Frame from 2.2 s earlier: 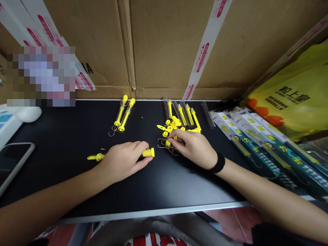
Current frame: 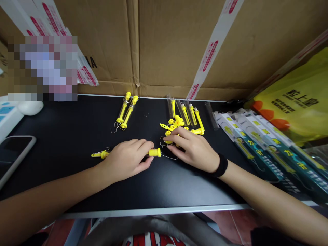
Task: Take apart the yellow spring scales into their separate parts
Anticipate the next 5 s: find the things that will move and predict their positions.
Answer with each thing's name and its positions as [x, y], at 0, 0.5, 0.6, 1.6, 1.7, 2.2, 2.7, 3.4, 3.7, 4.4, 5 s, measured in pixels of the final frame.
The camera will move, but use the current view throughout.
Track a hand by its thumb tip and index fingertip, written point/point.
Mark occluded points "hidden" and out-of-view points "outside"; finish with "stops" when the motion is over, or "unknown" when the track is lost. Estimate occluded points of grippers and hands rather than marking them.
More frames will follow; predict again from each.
yellow spring scale rod with spring and hook: [121, 154] [122, 154] [123, 155] [123, 155] [123, 154] [121, 154] [121, 155] [122, 154] [123, 154] [130, 148] [135, 133]
yellow cylindrical end cap: [155, 152] [157, 153] [158, 154] [164, 151] [164, 150] [167, 146] [172, 129] [166, 128] [165, 129] hidden hidden
clear plastic tube: hidden hidden hidden [153, 152] [154, 151] [153, 150] [153, 151] [155, 152] [155, 151] [150, 148] [150, 137]
flat yellow slotted tab: hidden hidden hidden hidden hidden [151, 151] [152, 152] [153, 153] [152, 152] [156, 147] [166, 141]
left hand: [149, 156]/[150, 150] [150, 156]/[151, 151] [151, 157]/[152, 151] [152, 156]/[152, 150] [151, 156]/[151, 149] [150, 155]/[150, 148] [151, 155]/[150, 149] [151, 155]/[151, 150] [150, 155]/[152, 148] [121, 157]/[124, 141] [119, 132]/[121, 128]
right hand: [170, 148]/[164, 141] [166, 156]/[165, 147] [164, 162]/[162, 148] [166, 158]/[164, 148] [167, 157]/[165, 147] [169, 152]/[170, 144] [174, 133]/[171, 125] [168, 133]/[162, 123] [165, 154]/[159, 143] [167, 152]/[165, 145] [169, 149]/[170, 142]

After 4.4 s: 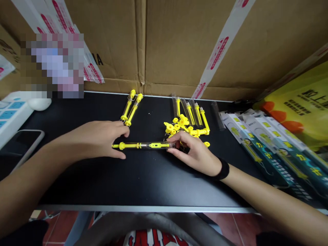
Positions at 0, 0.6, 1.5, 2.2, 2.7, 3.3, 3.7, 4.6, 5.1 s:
yellow spring scale rod with spring and hook: [133, 146] [138, 130] [142, 134] [140, 131] [139, 130] stops
clear plastic tube: [153, 146] [153, 135] [154, 138] [153, 134] [153, 134] [152, 132] [151, 129] stops
flat yellow slotted tab: [158, 146] [169, 139] [173, 145] [171, 139] [171, 139] [170, 136] [171, 132] [174, 129] [174, 129]
left hand: [123, 153]/[127, 138] [122, 129]/[124, 125] [138, 137]/[133, 133] [137, 135]/[131, 130] [136, 134]/[131, 129] [136, 134]/[131, 129] [137, 134]/[131, 129] stops
right hand: [170, 150]/[168, 143] [172, 147]/[173, 140] [172, 153]/[177, 144] [175, 146]/[177, 142] [178, 146]/[179, 143] [181, 144]/[185, 141] [187, 135]/[187, 132] [194, 125]/[195, 124] [202, 135]/[207, 137]

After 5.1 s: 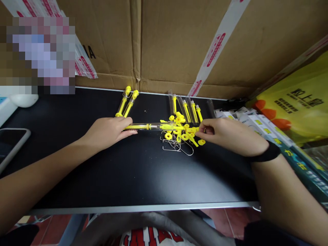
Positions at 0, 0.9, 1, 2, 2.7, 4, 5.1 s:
yellow spring scale rod with spring and hook: [136, 126] [142, 137] [143, 135] [145, 132] [142, 132] [140, 129] [143, 134]
clear plastic tube: [150, 126] [163, 139] [164, 136] [170, 133] [173, 130] [226, 102] [211, 116]
flat yellow slotted tab: [171, 127] [177, 139] [177, 137] [182, 133] [179, 129] [169, 125] [171, 133]
left hand: [135, 133]/[125, 129] [141, 143]/[127, 137] [140, 141]/[130, 134] [137, 137]/[141, 131] [140, 139]/[143, 128] [136, 133]/[137, 131] [139, 138]/[141, 135]
right hand: [199, 133]/[203, 135] [173, 146]/[171, 138] [174, 143]/[172, 135] [176, 139]/[176, 131] [180, 134]/[180, 127] [243, 84]/[233, 92] [186, 124]/[182, 115]

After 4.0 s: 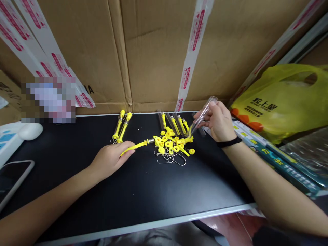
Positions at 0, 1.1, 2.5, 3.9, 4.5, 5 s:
yellow spring scale rod with spring and hook: [135, 147] [138, 151] [136, 171] [129, 177] [127, 176] [127, 174]
clear plastic tube: [202, 116] [192, 130] stops
flat yellow slotted tab: [160, 140] [162, 147] [159, 163] [158, 169] [155, 168] [154, 167]
left hand: [132, 151]/[133, 149] [135, 155]/[137, 152] [147, 173]/[151, 167] [149, 176]/[152, 173] [146, 172]/[148, 171] [145, 171]/[145, 171]
right hand: [209, 102]/[205, 108] [173, 138]/[169, 131] [161, 165]/[156, 166] [162, 169]/[158, 170] [159, 171]/[153, 169] [158, 170]/[152, 170]

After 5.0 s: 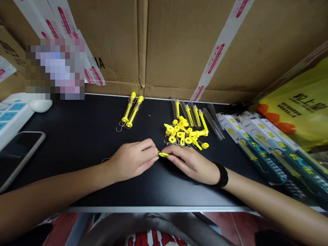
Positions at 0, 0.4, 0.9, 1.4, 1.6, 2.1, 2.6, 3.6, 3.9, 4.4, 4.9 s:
yellow spring scale rod with spring and hook: [135, 158] [135, 158] [136, 157] [137, 156] [137, 156] [137, 155] [135, 155] [135, 155] [135, 155] [142, 155] [153, 146]
flat yellow slotted tab: [164, 155] [165, 157] [165, 159] [166, 160] [166, 161] [167, 160] [172, 157] [184, 123] hidden hidden hidden
left hand: [155, 158]/[154, 158] [155, 158]/[153, 160] [154, 158]/[155, 160] [152, 157]/[156, 159] [153, 157]/[155, 160] [153, 157]/[155, 160] [152, 156]/[154, 158] [155, 159]/[156, 152] [155, 158]/[158, 152] [156, 157]/[164, 149] [157, 158]/[161, 151]
right hand: [169, 159]/[162, 158] [170, 160]/[163, 160] [169, 160]/[165, 163] [169, 158]/[165, 164] [169, 159]/[164, 165] [170, 159]/[167, 166] [175, 152]/[172, 162] [187, 129]/[182, 127] [187, 131]/[181, 129] [167, 164]/[165, 152] [173, 151]/[174, 152]

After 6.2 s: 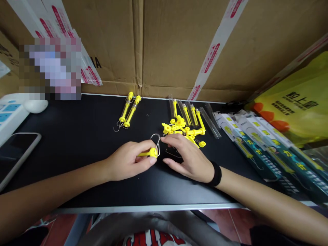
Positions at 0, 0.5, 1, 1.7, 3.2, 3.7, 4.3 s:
yellow spring scale rod with spring and hook: [145, 154] [146, 158] [145, 157] [147, 161] [144, 158] [145, 160] [145, 162]
left hand: [154, 158]/[153, 158] [153, 164]/[155, 159] [153, 161]/[155, 157] [153, 166]/[156, 159] [160, 168]/[148, 159] [158, 167]/[150, 161] [158, 175]/[149, 165]
right hand: [165, 161]/[162, 142] [165, 161]/[160, 158] [161, 169]/[155, 160] [158, 172]/[152, 154] [162, 166]/[157, 169] [165, 161]/[157, 154] [164, 163]/[161, 162]

